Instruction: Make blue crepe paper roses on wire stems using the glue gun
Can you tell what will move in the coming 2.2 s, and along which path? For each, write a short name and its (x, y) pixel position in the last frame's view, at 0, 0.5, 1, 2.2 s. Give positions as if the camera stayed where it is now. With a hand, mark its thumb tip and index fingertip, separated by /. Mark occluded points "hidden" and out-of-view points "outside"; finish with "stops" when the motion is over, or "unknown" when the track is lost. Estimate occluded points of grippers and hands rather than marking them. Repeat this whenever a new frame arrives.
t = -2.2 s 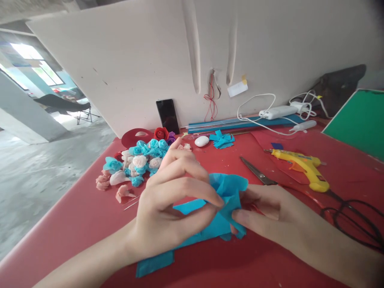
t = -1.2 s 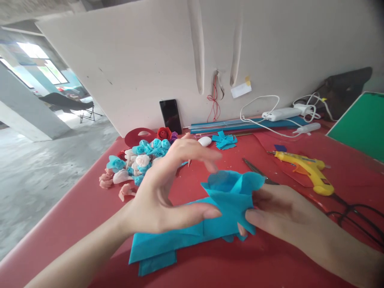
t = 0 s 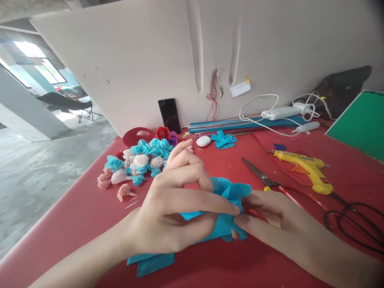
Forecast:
blue crepe paper rose on wire stem: (231, 202) (234, 197) (252, 196) (252, 218)
left hand: (209, 198)/(234, 217) (220, 208)/(213, 211) (204, 176)/(218, 162) (230, 215)/(252, 210)
right hand: (227, 214)/(218, 221) (234, 215)/(227, 214) (238, 201)/(235, 196) (259, 193)/(244, 192)

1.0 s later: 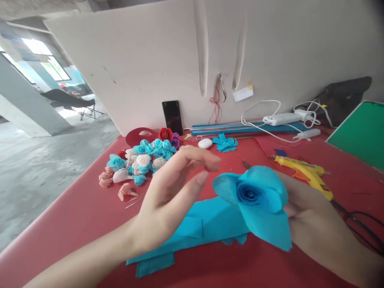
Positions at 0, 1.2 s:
blue crepe paper rose on wire stem: (254, 200) (255, 221)
left hand: (209, 178)/(224, 165) (234, 217)/(256, 213)
right hand: (241, 204)/(238, 199) (262, 197)/(247, 195)

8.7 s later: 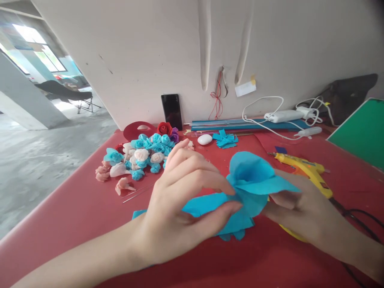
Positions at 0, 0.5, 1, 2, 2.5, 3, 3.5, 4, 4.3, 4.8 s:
blue crepe paper rose on wire stem: (253, 184) (246, 197) (243, 207) (237, 206) (237, 206) (256, 206) (276, 224) (276, 218) (268, 206) (262, 201)
left hand: (234, 200)/(232, 203) (233, 198)/(234, 204) (256, 240)/(258, 219) (240, 220)/(232, 229) (243, 217)/(230, 225) unknown
right hand: (244, 211)/(238, 194) (239, 226)/(225, 192) (240, 226)/(232, 211) (234, 223)/(230, 209) (232, 221)/(230, 211) (242, 214)/(240, 202) (267, 211)/(254, 200) (267, 199)/(252, 198) (252, 193)/(245, 190) (259, 190)/(254, 186)

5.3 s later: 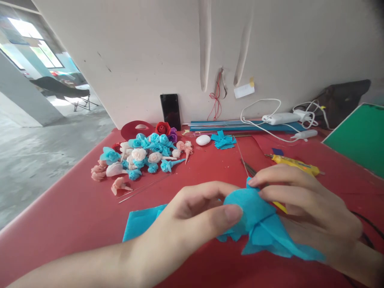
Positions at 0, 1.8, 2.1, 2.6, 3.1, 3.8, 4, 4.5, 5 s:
blue crepe paper rose on wire stem: (261, 222) (252, 188) (254, 185) (257, 185) (256, 188) (254, 196) (253, 195) (254, 194) (248, 199)
left hand: (243, 206)/(261, 204) (231, 188)/(230, 193) (230, 182)/(228, 199) (234, 187)/(229, 202) (235, 191)/(231, 205) (235, 188)/(224, 207) (231, 183)/(227, 204) (231, 187)/(228, 206) (236, 188)/(226, 194)
right hand: (268, 201)/(260, 204) (239, 191)/(239, 179) (247, 186)/(242, 178) (245, 187)/(247, 184) (246, 195)/(253, 196) (246, 190)/(249, 192) (246, 191)/(244, 190) (246, 194)/(247, 196) (237, 202)/(238, 196)

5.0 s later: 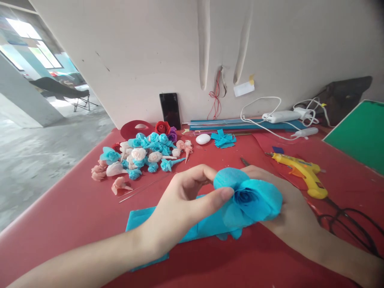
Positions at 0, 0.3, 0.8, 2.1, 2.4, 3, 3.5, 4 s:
blue crepe paper rose on wire stem: (247, 198) (249, 196) (244, 207) (242, 200) (239, 216) (233, 190) (235, 186) (237, 196)
left hand: (235, 186)/(225, 192) (239, 199)/(228, 196) (239, 192)/(235, 194) (223, 176)/(229, 182) (229, 189)/(228, 200) (219, 181)/(226, 171) (234, 205)/(234, 187) (233, 210)/(240, 193)
right hand: (236, 201)/(238, 194) (236, 199)/(237, 192) (238, 201)/(235, 194) (230, 200)/(225, 195) (231, 215)/(235, 217) (236, 200)/(230, 192) (229, 204)/(228, 192) (222, 231)/(224, 223)

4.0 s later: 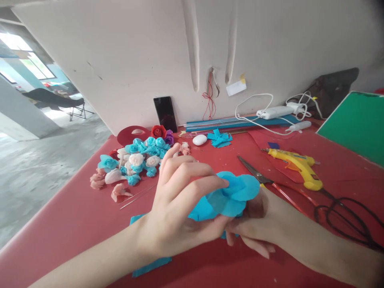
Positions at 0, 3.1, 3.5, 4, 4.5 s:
blue crepe paper rose on wire stem: (232, 194) (259, 194) (244, 184) (235, 190) (235, 190)
left hand: (228, 208)/(232, 191) (224, 219)/(221, 227) (215, 177)/(221, 171) (223, 175)/(213, 182) (222, 172)/(212, 181)
right hand: (219, 229)/(221, 222) (238, 190)/(235, 179) (231, 191)/(221, 176) (227, 193)/(220, 185) (228, 195)/(220, 183)

